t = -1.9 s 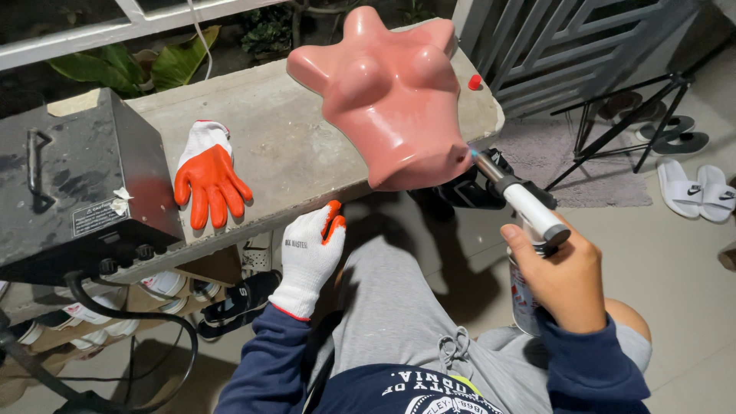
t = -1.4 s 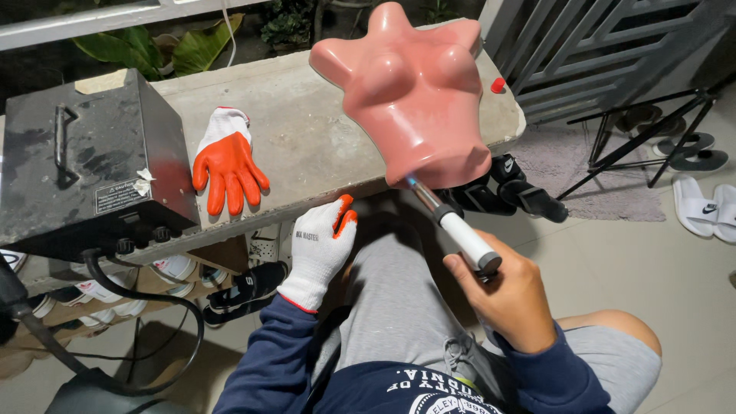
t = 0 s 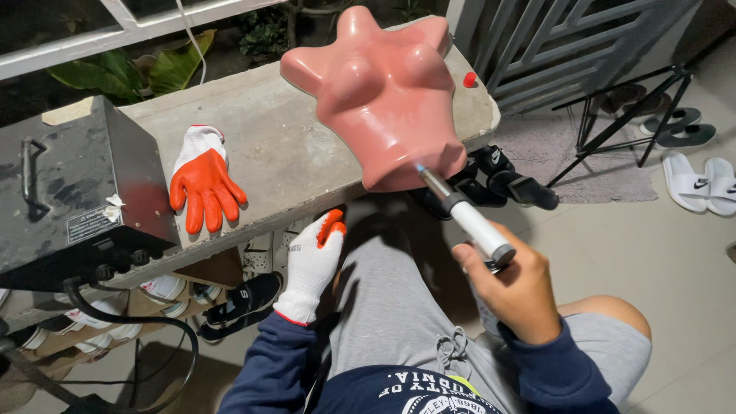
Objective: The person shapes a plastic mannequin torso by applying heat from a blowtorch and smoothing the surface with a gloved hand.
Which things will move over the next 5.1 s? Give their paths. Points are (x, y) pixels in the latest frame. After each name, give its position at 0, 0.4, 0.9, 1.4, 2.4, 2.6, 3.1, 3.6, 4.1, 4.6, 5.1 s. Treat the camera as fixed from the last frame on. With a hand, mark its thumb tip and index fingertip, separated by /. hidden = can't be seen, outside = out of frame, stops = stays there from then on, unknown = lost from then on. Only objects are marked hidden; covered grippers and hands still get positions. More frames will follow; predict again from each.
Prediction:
white blowtorch with gas canister: (478, 236) (436, 260) (428, 260) (431, 261) (509, 275) (478, 279) (500, 255) (500, 255) (427, 282) (491, 253) (524, 254)
left hand: (342, 225)/(337, 209) (383, 250)/(396, 242) (410, 227)/(419, 217) (415, 236)/(422, 227) (424, 241)/(428, 233) (425, 241)/(430, 233) (422, 241)/(427, 233) (422, 241)/(427, 232) (422, 240)/(431, 232) (421, 240)/(426, 232) (424, 227)/(431, 213)
right hand: (460, 248)/(472, 229) (421, 277)/(426, 247) (415, 279)/(416, 245) (416, 276)/(422, 245) (494, 285)/(502, 266) (459, 298)/(470, 264) (482, 268)/(490, 254) (483, 269)/(489, 255) (413, 299)/(417, 269) (473, 267)/(481, 248) (506, 264)/(514, 254)

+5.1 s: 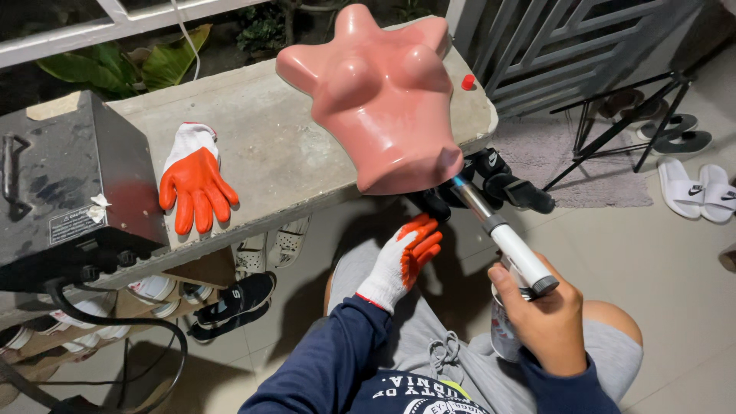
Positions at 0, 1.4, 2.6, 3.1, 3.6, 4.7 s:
pink plastic mannequin torso: (379, 101) (371, 100) (369, 109) (365, 110) (367, 111) (360, 111)
white blowtorch with gas canister: (517, 262) (508, 262) (496, 260) (472, 247) (481, 234) (434, 225)
left hand: (418, 231)/(426, 217) (369, 200)/(369, 197) (376, 201)/(375, 199) (317, 223)/(333, 218) (331, 218)/(340, 206) (320, 225)/(327, 208)
right hand: (499, 272)/(507, 262) (490, 275)/(496, 257) (483, 279)/(486, 254) (457, 273)/(455, 246) (471, 258)/(465, 235) (425, 252)/(419, 217)

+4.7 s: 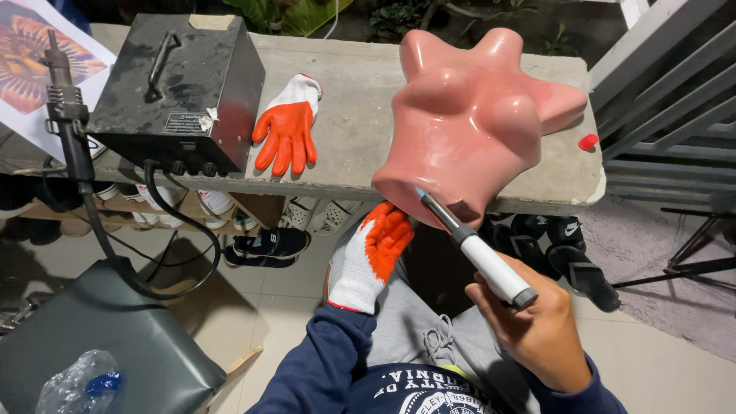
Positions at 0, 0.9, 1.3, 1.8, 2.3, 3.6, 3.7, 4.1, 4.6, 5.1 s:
pink plastic mannequin torso: (466, 127) (466, 126) (469, 128) (473, 127) (456, 96) (428, 95) (434, 94) (456, 94) (445, 90) (443, 90)
white blowtorch with gas canister: (492, 270) (487, 295) (614, 356) (604, 353) (597, 314) (735, 329) (716, 308) (686, 242) (630, 300) (694, 236)
left hand: (377, 215)/(390, 203) (369, 224)/(380, 211) (385, 214)/(395, 198) (392, 204)/(392, 190) (367, 114)/(355, 115) (558, 164)/(539, 168) (536, 158)/(523, 165) (474, 168)/(485, 156) (442, 156)/(450, 144) (436, 160)/(445, 146)
right hand: (470, 292)/(480, 255) (465, 318)/(472, 288) (598, 357)/(590, 353) (586, 360)/(593, 323) (577, 322)/(576, 299) (710, 325)/(709, 326) (691, 304)/(692, 302) (666, 251)/(676, 226) (614, 322)/(610, 312) (670, 246)/(683, 231)

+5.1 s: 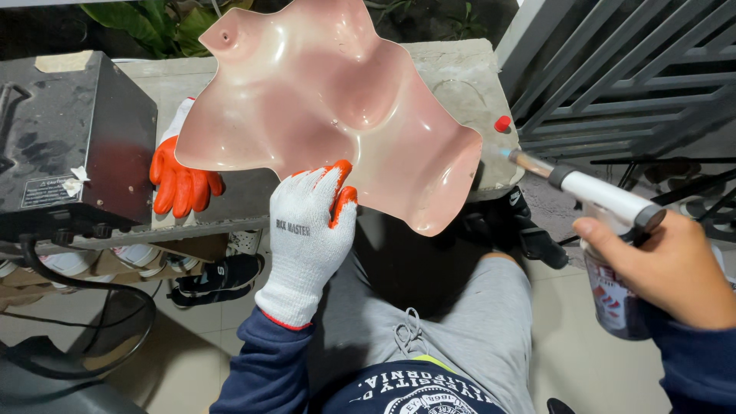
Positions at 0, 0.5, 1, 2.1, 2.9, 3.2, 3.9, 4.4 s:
pink plastic mannequin torso: (331, 113) (332, 116) (333, 116) (338, 97) stops
white blowtorch with gas canister: (605, 214) (587, 258) (622, 258) (630, 241) (589, 220) (603, 192) (590, 209) (583, 262)
left hand: (341, 187)/(347, 171) (346, 190)/(351, 173) (352, 191)/(355, 175) (370, 180)/(375, 185) (383, 180)/(379, 165) (366, 167)/(370, 152) (374, 178)/(370, 168) (365, 186)/(367, 176)
right hand: (585, 228)/(596, 208) (576, 279)/(572, 265) (609, 280)/(599, 247) (612, 259)/(605, 230) (570, 236)/(575, 243) (583, 204)/(593, 176) (572, 220)/(579, 197) (570, 288)/(567, 262)

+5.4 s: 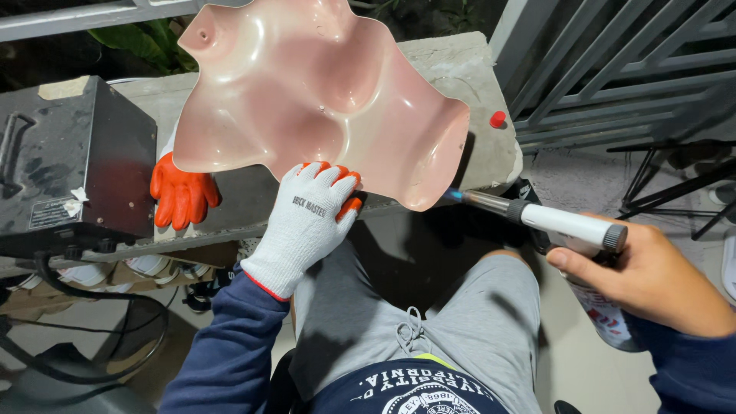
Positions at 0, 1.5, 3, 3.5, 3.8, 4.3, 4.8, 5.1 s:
pink plastic mannequin torso: (322, 101) (324, 91) (336, 96) (325, 109) (322, 112) (313, 112) (304, 112) (305, 109)
white blowtorch with gas canister: (568, 237) (570, 213) (567, 227) (568, 212) (562, 213) (548, 235) (515, 229) (551, 196)
left hand: (356, 200)/(355, 186) (383, 209)/(385, 188) (381, 208)/(380, 198) (364, 220)/(367, 206) (364, 225)/(367, 213) (344, 221)/(355, 199) (308, 201)/(314, 181) (306, 204)/(315, 190)
right hand: (556, 258)/(553, 251) (549, 232)/(545, 228) (547, 251)/(565, 256) (551, 232)/(551, 217) (547, 236)/(545, 226) (539, 261)/(538, 255) (507, 256)/(500, 241) (538, 223)/(539, 195)

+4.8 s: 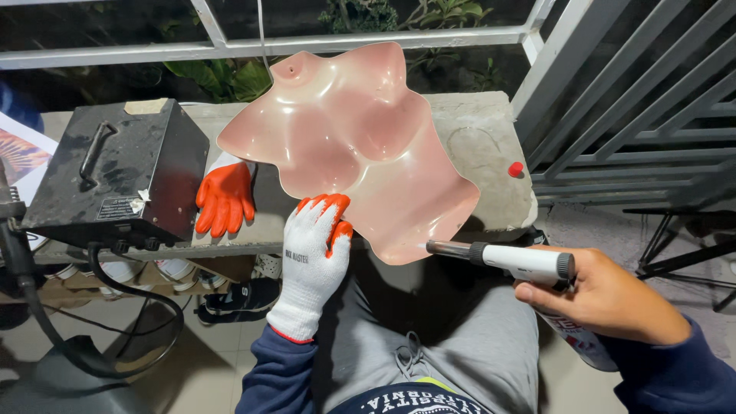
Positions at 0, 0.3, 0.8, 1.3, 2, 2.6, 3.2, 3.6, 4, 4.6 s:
white blowtorch with gas canister: (527, 269) (563, 241) (569, 267) (544, 286) (562, 259) (529, 282) (559, 260) (524, 294) (550, 268) (561, 275)
right hand: (518, 294)/(513, 280) (549, 265)/(551, 240) (559, 295)/(549, 271) (535, 317)/(529, 294) (550, 283)/(548, 263) (520, 308)/(516, 290) (543, 281)/(545, 260) (510, 323)/(506, 310) (538, 293)/(537, 262) (549, 298)/(548, 269)

